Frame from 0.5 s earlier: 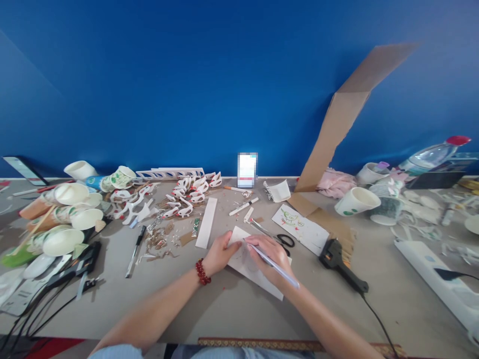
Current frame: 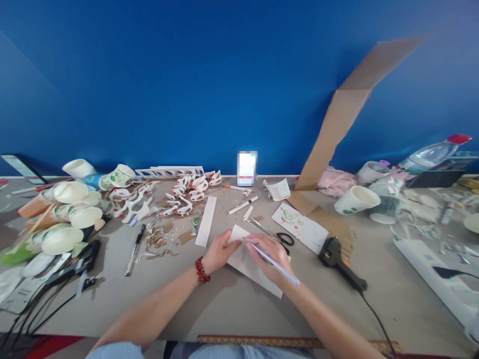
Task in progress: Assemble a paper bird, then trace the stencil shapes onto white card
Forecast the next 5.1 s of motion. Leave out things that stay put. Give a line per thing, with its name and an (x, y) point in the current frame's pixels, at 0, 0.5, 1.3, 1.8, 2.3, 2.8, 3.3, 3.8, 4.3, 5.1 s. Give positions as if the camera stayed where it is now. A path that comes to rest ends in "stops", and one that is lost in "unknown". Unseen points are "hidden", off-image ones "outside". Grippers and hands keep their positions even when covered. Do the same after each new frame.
lavender pen: (274, 263) (270, 262) (269, 259) (274, 264) (272, 263) (272, 264) (284, 263) (275, 258) stops

